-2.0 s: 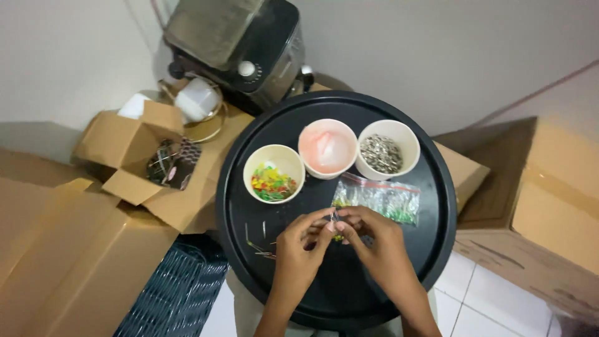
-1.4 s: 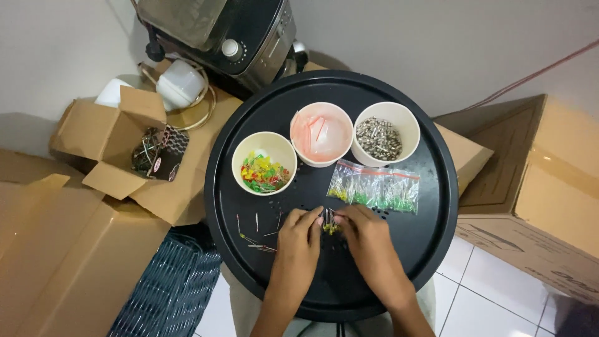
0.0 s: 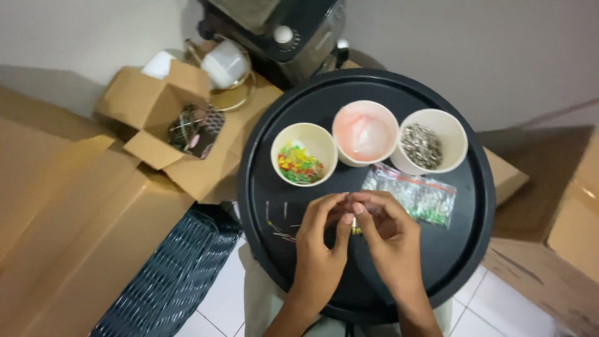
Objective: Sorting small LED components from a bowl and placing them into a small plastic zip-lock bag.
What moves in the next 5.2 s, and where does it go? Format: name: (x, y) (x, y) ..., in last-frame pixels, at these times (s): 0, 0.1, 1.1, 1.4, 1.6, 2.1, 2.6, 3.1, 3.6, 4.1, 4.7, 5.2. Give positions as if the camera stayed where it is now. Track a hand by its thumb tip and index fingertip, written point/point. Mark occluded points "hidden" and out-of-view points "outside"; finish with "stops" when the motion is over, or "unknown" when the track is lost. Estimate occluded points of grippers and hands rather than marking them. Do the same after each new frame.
single yellow LED: (268, 216) (268, 216) hidden hidden hidden (297, 205) (291, 206) (289, 211) (296, 218) (305, 227) (374, 211) hidden
left hand: (347, 216)/(347, 195) (324, 214)/(322, 195) (255, 229)/(263, 202) (262, 230)/(270, 201) (261, 226)/(270, 199) (287, 226)/(286, 206) (296, 231)/(289, 206) (287, 235)/(288, 206) (290, 228)/(287, 202) (298, 218)/(302, 209) (368, 220)/(375, 205) (370, 249)/(362, 209)
right hand: (358, 207)/(353, 197) (334, 205)/(329, 196) (271, 230)/(270, 220) (283, 224)/(283, 220) (283, 220)/(282, 223) (306, 210)/(301, 202) (302, 203)/(296, 201) (297, 208)/(294, 210) (296, 214)/(293, 216) (307, 224)/(304, 219) (379, 220)/(377, 206) (376, 224)/(370, 217)

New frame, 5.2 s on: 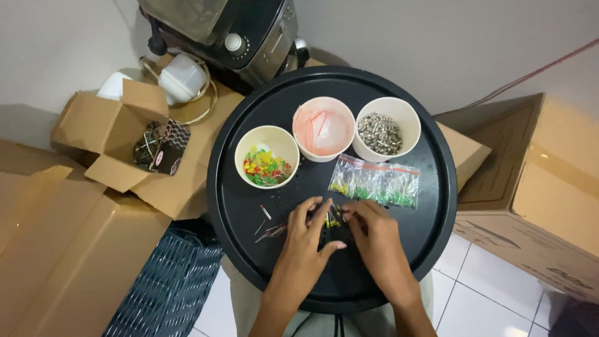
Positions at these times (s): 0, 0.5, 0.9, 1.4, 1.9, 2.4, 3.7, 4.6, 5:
small clear zip-lock bag: hidden hidden hidden hidden hidden hidden (335, 169) (343, 208) (336, 210)
left hand: (344, 240)/(332, 203) (333, 234)/(327, 203) (336, 230)/(330, 203) (339, 171)/(339, 151) (328, 128)/(330, 106) (326, 152)/(324, 131) (321, 169)/(336, 164) (346, 203)/(345, 202) (325, 203)/(346, 204)
right hand: (347, 216)/(341, 209) (342, 216)/(332, 206) (340, 215)/(332, 207) (351, 168)/(344, 159) (340, 124)/(334, 118) (333, 148)/(326, 121) (344, 169)/(337, 167) (360, 204)/(359, 199) (353, 219)/(352, 209)

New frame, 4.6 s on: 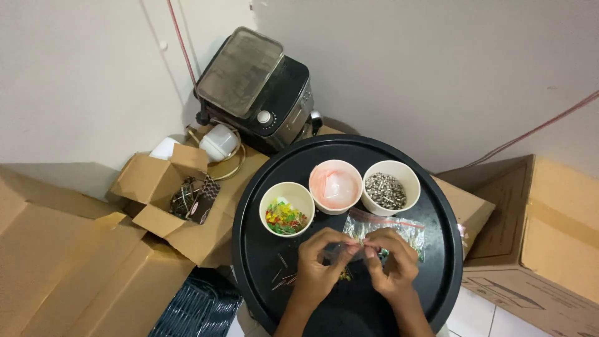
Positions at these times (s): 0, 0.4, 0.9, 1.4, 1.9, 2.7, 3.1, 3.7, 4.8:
small clear zip-lock bag: (354, 251) (348, 252) (344, 258) (339, 254) (342, 259) (345, 248) (344, 247) (343, 246) (351, 262)
left hand: (356, 246)/(355, 245) (338, 245)/(357, 248) (337, 253)/(358, 242) (327, 250)/(342, 242) (351, 262)/(349, 239) (350, 255)/(348, 235) (349, 256)/(347, 235) (348, 253)/(347, 234) (359, 273)/(354, 252)
right hand: (369, 248)/(367, 243) (363, 260)/(362, 252) (344, 273)/(348, 259) (350, 265)/(351, 258) (356, 279)/(352, 265) (350, 262)/(355, 269) (345, 263)/(363, 269) (341, 265)/(350, 270) (373, 236)/(374, 237)

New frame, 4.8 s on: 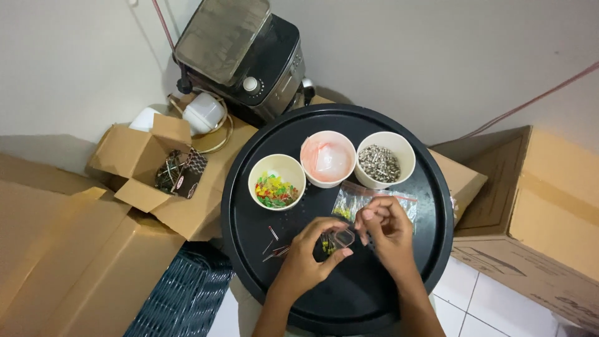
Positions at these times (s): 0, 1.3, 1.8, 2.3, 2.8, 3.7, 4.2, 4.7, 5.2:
small clear zip-lock bag: (342, 238) (327, 227) (329, 228) (330, 229) stops
left hand: (349, 249)/(345, 227) (329, 236)/(325, 209) (329, 236)/(331, 213) (335, 239)/(333, 213) (326, 236)/(328, 213) (327, 238)/(329, 215) (329, 241)/(330, 217) (332, 242)/(334, 218) (334, 243)/(332, 217)
right hand: (364, 212)/(366, 213) (331, 238)/(342, 242) (331, 235)/(344, 240) (324, 238)/(336, 238) (335, 232)/(340, 240) (339, 228)/(336, 231) (338, 227)/(336, 227) (334, 234)/(332, 236) (331, 232)/(327, 228)

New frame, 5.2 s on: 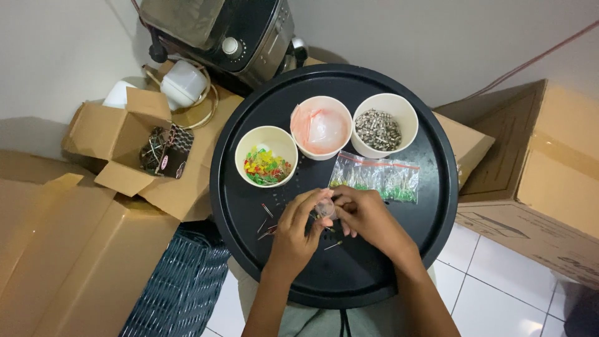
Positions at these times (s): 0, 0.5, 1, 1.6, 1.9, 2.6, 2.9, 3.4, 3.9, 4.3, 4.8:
left hand: (329, 220)/(327, 192) (325, 222)/(326, 193) (338, 221)/(337, 195) (318, 215)/(322, 188) (324, 215)/(327, 190) (327, 216)/(329, 188) (333, 220)/(335, 193) (313, 216)/(316, 190) (319, 218)/(320, 190) stops
right hand: (327, 208)/(322, 203) (330, 207)/(332, 207) (351, 200)/(353, 198) (328, 204)/(324, 201) (323, 208)/(332, 210) (351, 190)/(346, 186) (342, 205)/(337, 202) (322, 211)/(329, 205) (317, 210)/(326, 205) (329, 204)/(333, 208) (334, 195)/(328, 190)

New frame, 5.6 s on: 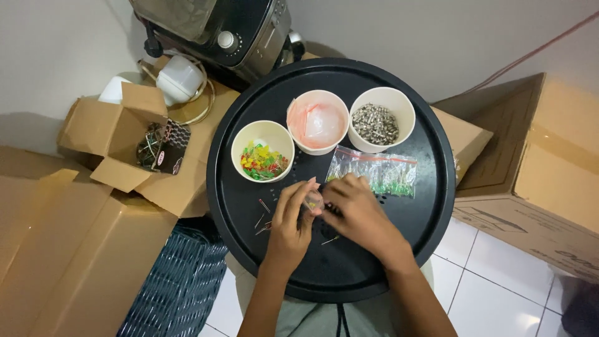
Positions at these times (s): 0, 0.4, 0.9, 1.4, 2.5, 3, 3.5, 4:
small clear zip-lock bag: (314, 201) (317, 203) (328, 206) (323, 203) (323, 205) (319, 205) (323, 206) (326, 209)
left hand: (319, 209)/(314, 179) (321, 212)/(318, 182) (334, 216)/(331, 187) (331, 214)/(326, 186) (332, 216)/(327, 191) (328, 214)/(324, 189) (330, 217)/(327, 191) (332, 218)/(329, 193)
right hand: (320, 211)/(322, 205) (332, 189)/(332, 189) (337, 193)/(337, 194) (344, 203)/(347, 205) (346, 194)/(344, 191) (332, 206)/(330, 201) (347, 191)/(344, 195) (338, 203)/(336, 201)

